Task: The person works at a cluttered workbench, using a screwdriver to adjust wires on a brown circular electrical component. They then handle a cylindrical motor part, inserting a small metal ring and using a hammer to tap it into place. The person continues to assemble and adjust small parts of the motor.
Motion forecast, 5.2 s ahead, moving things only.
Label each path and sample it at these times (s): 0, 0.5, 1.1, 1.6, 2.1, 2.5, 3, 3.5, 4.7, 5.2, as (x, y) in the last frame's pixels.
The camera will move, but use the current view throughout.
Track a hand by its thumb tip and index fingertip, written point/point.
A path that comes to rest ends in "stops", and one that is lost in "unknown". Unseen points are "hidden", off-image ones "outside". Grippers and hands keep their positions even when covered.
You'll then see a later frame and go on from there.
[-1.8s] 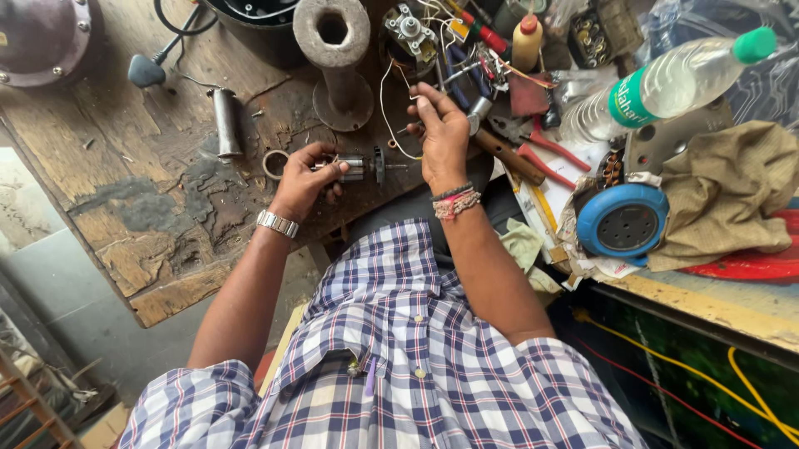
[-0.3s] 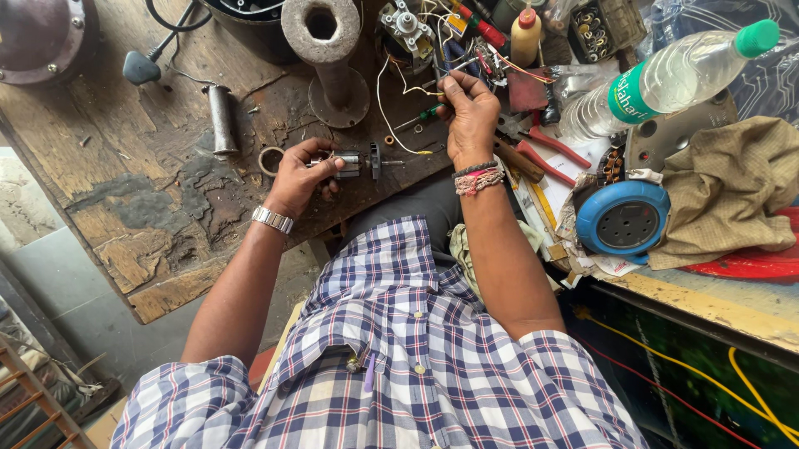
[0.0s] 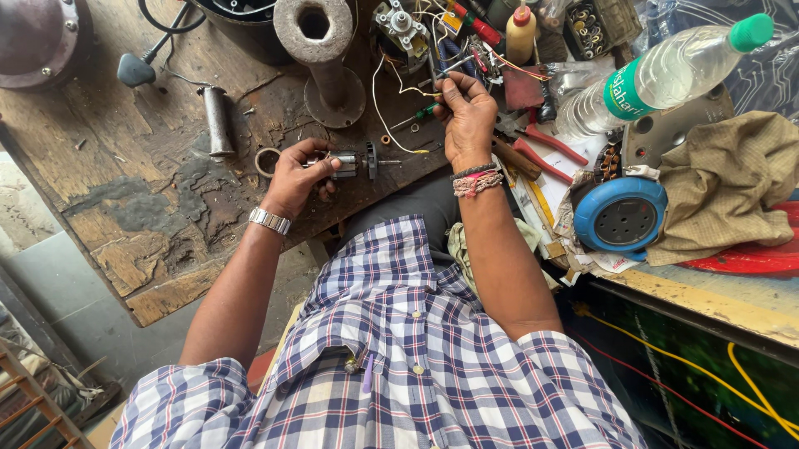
left hand: (336, 162)/(335, 151) (337, 162)/(335, 151) (337, 161)/(334, 151) (337, 162)/(334, 152) (336, 162)/(334, 152) (336, 162)/(333, 151) (336, 162)/(334, 151) (336, 162)/(334, 152) (333, 162)/(332, 146) (350, 185)/(346, 147)
right hand: (448, 80)/(449, 75) (443, 79)/(445, 74) (434, 70)/(436, 66) (431, 69)/(433, 64) (431, 60)/(432, 58) (437, 57)/(436, 54) (431, 61)/(434, 60) (437, 69)/(439, 69) (453, 225)/(456, 212) (411, 175)/(408, 163)

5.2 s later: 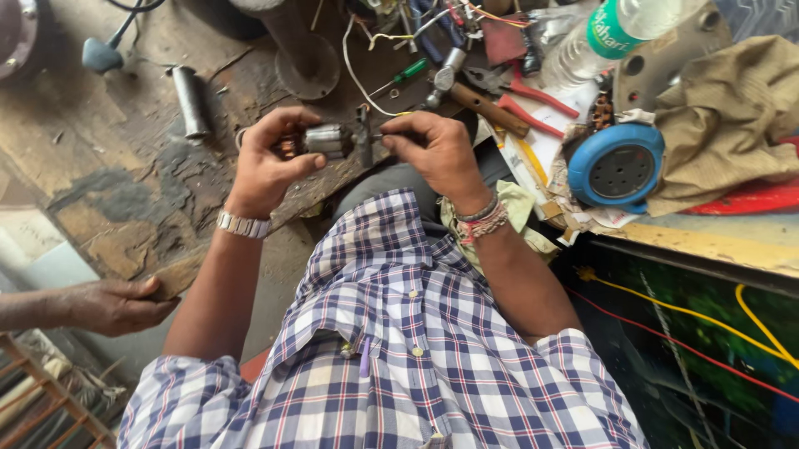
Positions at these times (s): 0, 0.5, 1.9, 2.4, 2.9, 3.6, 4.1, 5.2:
cylindrical motor rotor with black fan: (325, 141) (308, 145) (315, 127) (319, 136) stops
reddish-brown sandpaper piece: (503, 40) (503, 40) (400, 146) hidden hidden hidden hidden hidden
left hand: (324, 158)/(315, 118) (291, 131)/(298, 126) (315, 133)/(311, 101) (314, 124)/(314, 118) (308, 140)/(313, 116) (299, 122)/(311, 121) (313, 154)/(313, 116) (311, 142)/(313, 118)
right hand: (388, 143)/(384, 129) (458, 95)/(461, 83) (396, 115)/(393, 118) (386, 144)/(380, 127) (387, 145)/(383, 130) (392, 140)/(389, 126) (392, 146)/(392, 130) (384, 153)/(382, 136)

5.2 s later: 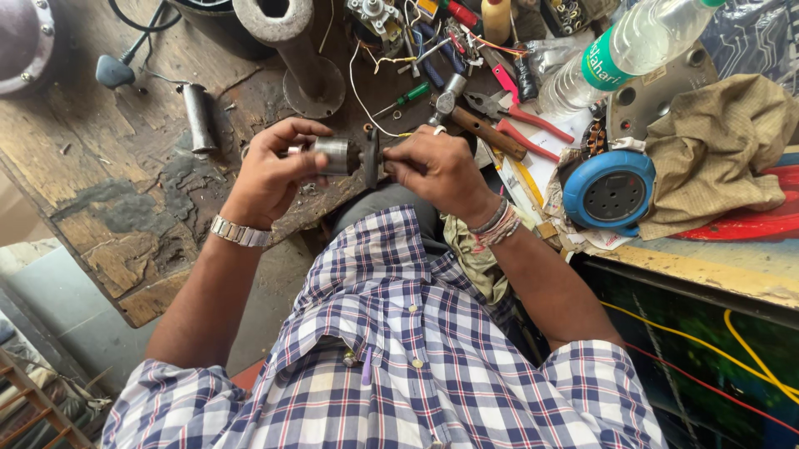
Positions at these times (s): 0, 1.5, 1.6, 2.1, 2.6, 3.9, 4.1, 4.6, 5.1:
cylindrical motor rotor with black fan: (331, 156) (341, 165) (346, 168) (350, 167) (346, 174) (298, 157) (310, 152) (321, 154) (325, 160)
small copper bushing ring: (367, 127) (367, 127) (367, 127) (367, 127) (367, 127) (361, 157) (409, 128) (400, 138) (399, 151)
left hand: (321, 157)/(324, 134) (330, 161)/(339, 148) (335, 179)/(337, 154) (335, 163)/(345, 153) (334, 155)/(343, 156) (292, 152)/(288, 132) (305, 150)/(302, 129) (317, 153)/(315, 131) (316, 154)/(316, 138)
right hand: (390, 170)/(389, 154) (401, 176)/(400, 162) (403, 173)/(401, 160) (404, 174)/(401, 163) (399, 181)/(395, 168) (366, 160)/(366, 143) (408, 140)/(406, 121) (402, 147)/(397, 126) (401, 158)/(394, 135)

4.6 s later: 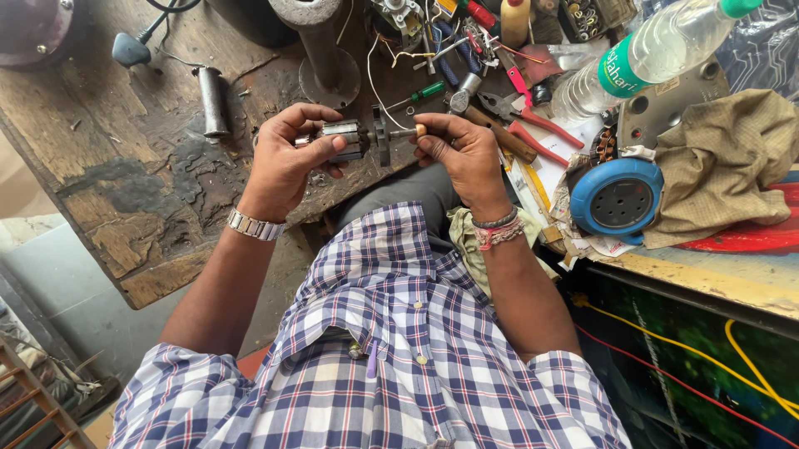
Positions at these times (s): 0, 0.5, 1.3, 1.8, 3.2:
cylindrical motor rotor with black fan: (342, 141) (346, 147) (376, 164) (376, 163) (341, 135)
small copper bushing ring: (421, 130) (419, 143) (394, 160) (393, 164) (402, 82)
left hand: (339, 139)/(337, 117) (338, 140)/(338, 124) (386, 193)/(386, 143) (385, 193)/(383, 140) (347, 166)/(340, 113)
right hand: (423, 140)/(419, 118) (421, 150)/(416, 126) (386, 173)/(402, 149) (383, 176)/(401, 152) (415, 109)/(420, 101)

